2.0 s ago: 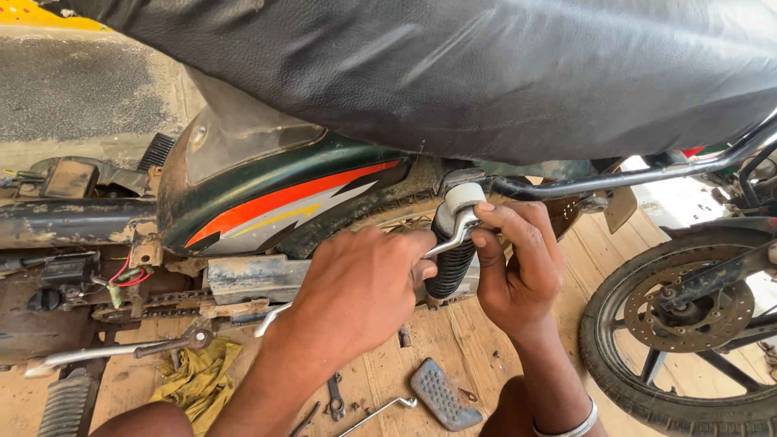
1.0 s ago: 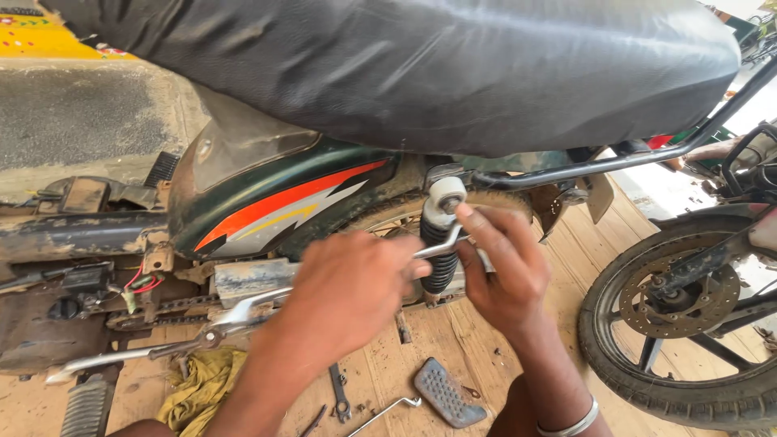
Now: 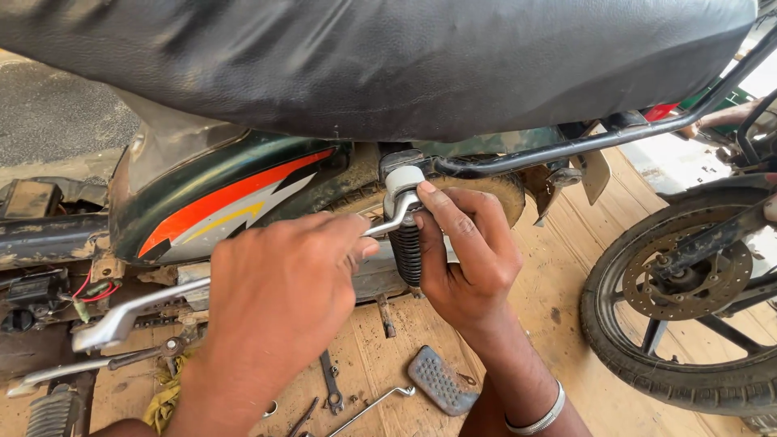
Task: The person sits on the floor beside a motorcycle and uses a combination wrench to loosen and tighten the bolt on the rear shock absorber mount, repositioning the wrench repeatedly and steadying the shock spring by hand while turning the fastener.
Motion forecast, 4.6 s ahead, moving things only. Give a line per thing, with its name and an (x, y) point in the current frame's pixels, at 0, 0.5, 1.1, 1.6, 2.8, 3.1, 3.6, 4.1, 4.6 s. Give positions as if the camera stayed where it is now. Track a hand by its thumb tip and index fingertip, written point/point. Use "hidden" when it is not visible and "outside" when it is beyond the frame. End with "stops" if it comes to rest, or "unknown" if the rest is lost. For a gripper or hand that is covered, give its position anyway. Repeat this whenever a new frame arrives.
long silver offset ring wrench: (267, 265) (357, 282) (309, 317) (240, 272) (317, 286) (359, 296) (410, 291) (417, 288) (430, 285)
metal shock absorber nut: (409, 199) (405, 204) (402, 201) (402, 201) (405, 209) (405, 211) (415, 220) (420, 214) (413, 214)
left hand: (350, 242)/(357, 242) (418, 256)/(400, 291) (409, 295)/(375, 309) (321, 270)/(317, 273) (367, 301)/(348, 305) (386, 316)/(357, 318) (428, 311)/(411, 316) (406, 306)/(401, 310) (435, 347)/(417, 345)
right hand: (424, 211)/(426, 185) (430, 222)/(406, 193) (399, 257)/(388, 234) (410, 228)/(408, 192) (406, 239)/(391, 201) (424, 244)/(406, 213) (433, 264)/(437, 234) (416, 269)/(430, 274) (414, 263)/(417, 263)

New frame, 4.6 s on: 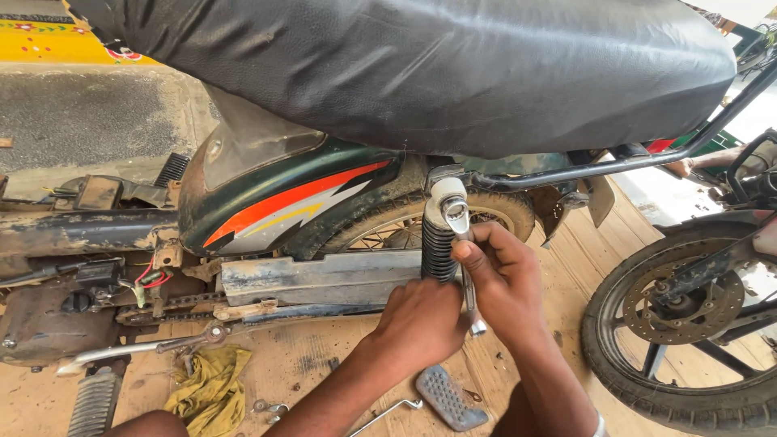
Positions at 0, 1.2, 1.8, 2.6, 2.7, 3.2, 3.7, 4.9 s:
long silver offset ring wrench: (466, 267) (475, 266) (426, 264) (423, 278) (416, 277) (401, 281) (390, 282) (414, 279)
left hand: (465, 321)/(450, 321) (326, 398)/(321, 389) (305, 420)/(311, 387) (406, 322)/(398, 332) (393, 320)/(390, 328) (368, 314)/(360, 318) (349, 316)/(344, 319) (385, 323)/(378, 321)
right hand: (458, 245)/(458, 247) (474, 239)/(464, 266) (454, 227)/(423, 236) (458, 232)/(425, 247) (449, 239)/(416, 252) (436, 261)/(393, 271) (438, 254)/(388, 269) (389, 303)/(384, 305)

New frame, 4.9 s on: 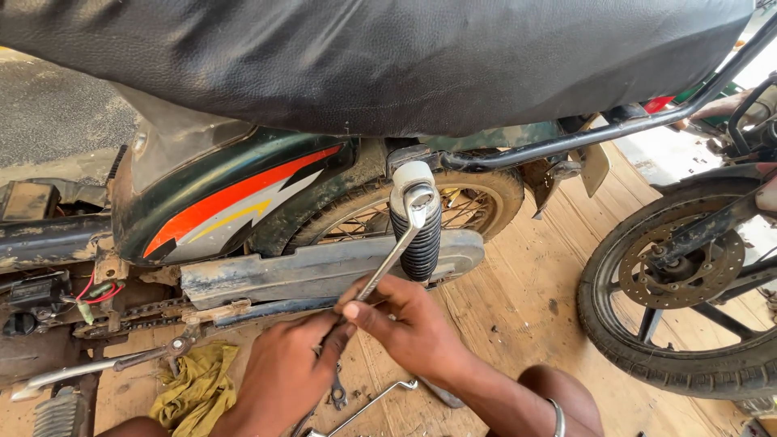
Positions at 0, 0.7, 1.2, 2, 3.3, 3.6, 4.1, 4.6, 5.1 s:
long silver offset ring wrench: (379, 274) (389, 273) (419, 259) (419, 269) (325, 286) (336, 283) (389, 264) (399, 269) (379, 278)
metal shock absorber nut: (420, 198) (418, 193) (422, 186) (421, 188) (415, 202) (413, 200) (411, 191) (414, 190) (405, 186)
left hand: (348, 330)/(341, 326) (356, 341)/(347, 336) (328, 346)/(328, 332) (307, 334)/(296, 326) (272, 335)/(268, 322) (288, 331)/(280, 315) (378, 310)/(367, 311) (374, 331)/(362, 320) (364, 315)/(359, 303)
right hand: (348, 309)/(343, 310) (418, 243)/(389, 240) (426, 232)/(409, 233) (425, 251)/(415, 255) (402, 238)/(366, 242) (404, 238)/(366, 246) (407, 227)/(381, 242) (437, 212)/(404, 246) (404, 235)/(367, 258)

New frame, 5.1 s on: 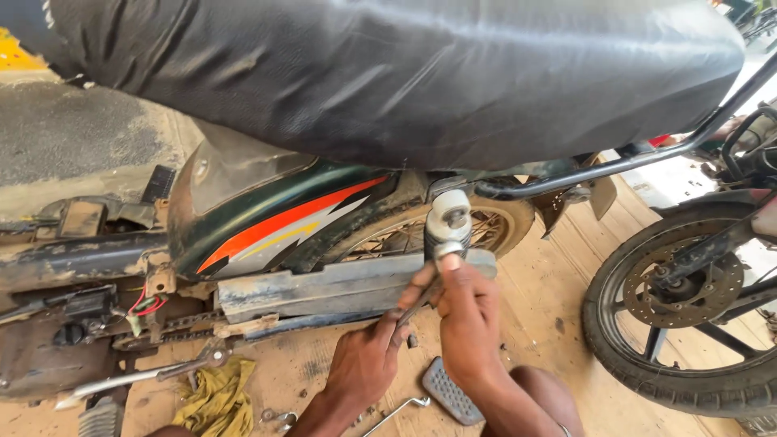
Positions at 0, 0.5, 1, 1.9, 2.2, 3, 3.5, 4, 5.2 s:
long silver offset ring wrench: (424, 297) (394, 298) (365, 298) (358, 299) (380, 302) (427, 294) (409, 303) (366, 301) (390, 286)
left hand: (404, 332)/(398, 320) (344, 336)/(345, 318) (305, 338)/(299, 322) (286, 339)/(266, 331) (331, 346)/(318, 347) (405, 343)/(389, 341) (374, 355)/(361, 356) (305, 345)/(285, 335) (343, 333)/(338, 325)
right hand: (455, 261)/(421, 280) (469, 265)/(419, 272) (447, 264)/(407, 266) (456, 257)/(418, 263) (452, 261)/(418, 270) (468, 260)/(438, 273) (468, 254)/(431, 268) (458, 253)/(409, 266) (450, 250)/(411, 264)

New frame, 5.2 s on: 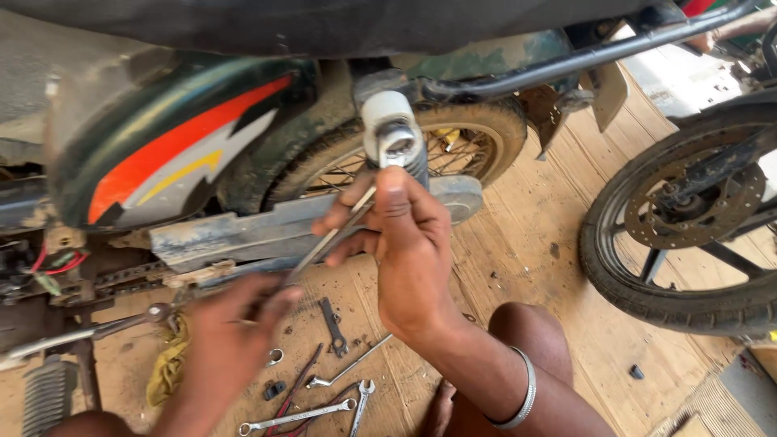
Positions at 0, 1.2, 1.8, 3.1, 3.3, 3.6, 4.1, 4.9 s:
long silver offset ring wrench: (334, 233) (310, 236) (315, 245) (336, 244) (323, 245) (278, 249) (319, 239) (374, 229)
left hand: (289, 293)/(283, 284) (241, 291)/(237, 273) (267, 295)/(257, 262) (296, 287)/(282, 287) (284, 288)/(266, 287) (210, 306)/(168, 297) (262, 296)/(250, 287) (340, 306)/(326, 283)
right hand: (398, 175)/(348, 200) (406, 177)/(348, 200) (415, 177)/(359, 206) (400, 198)/(361, 209) (401, 201)/(356, 215) (397, 189)/(338, 208) (392, 188)/(343, 209) (408, 182)/(370, 211)

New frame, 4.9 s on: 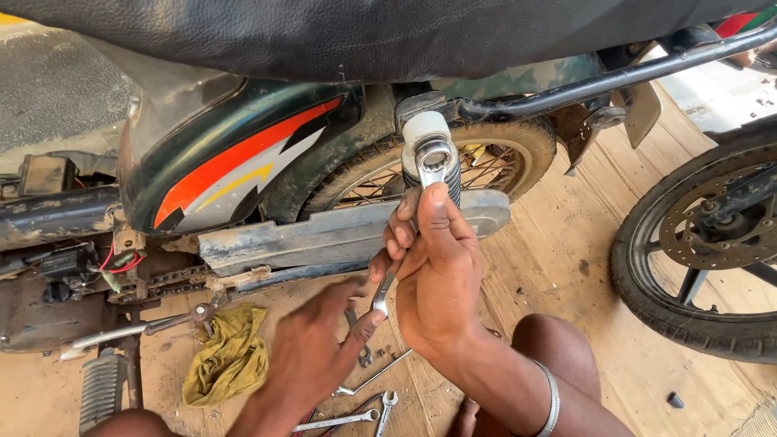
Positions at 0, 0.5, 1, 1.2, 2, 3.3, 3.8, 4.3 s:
long silver offset ring wrench: (408, 235) (421, 237) (435, 235) (450, 230) (485, 216) (352, 255) (324, 269) (297, 259)
left hand: (372, 309)/(358, 286) (384, 326)/(377, 307) (379, 330)/(375, 317) (372, 327)/(368, 315) (337, 319)/(329, 300) (310, 310)/(310, 297) (244, 333)/(235, 318) (149, 316)/(212, 315)
right hand: (445, 192)/(407, 219) (449, 188)/(425, 225) (442, 192)/(419, 210) (441, 193)/(426, 212) (433, 181)/(470, 217) (446, 181)/(383, 203) (453, 187)/(394, 194) (443, 192)/(386, 194)

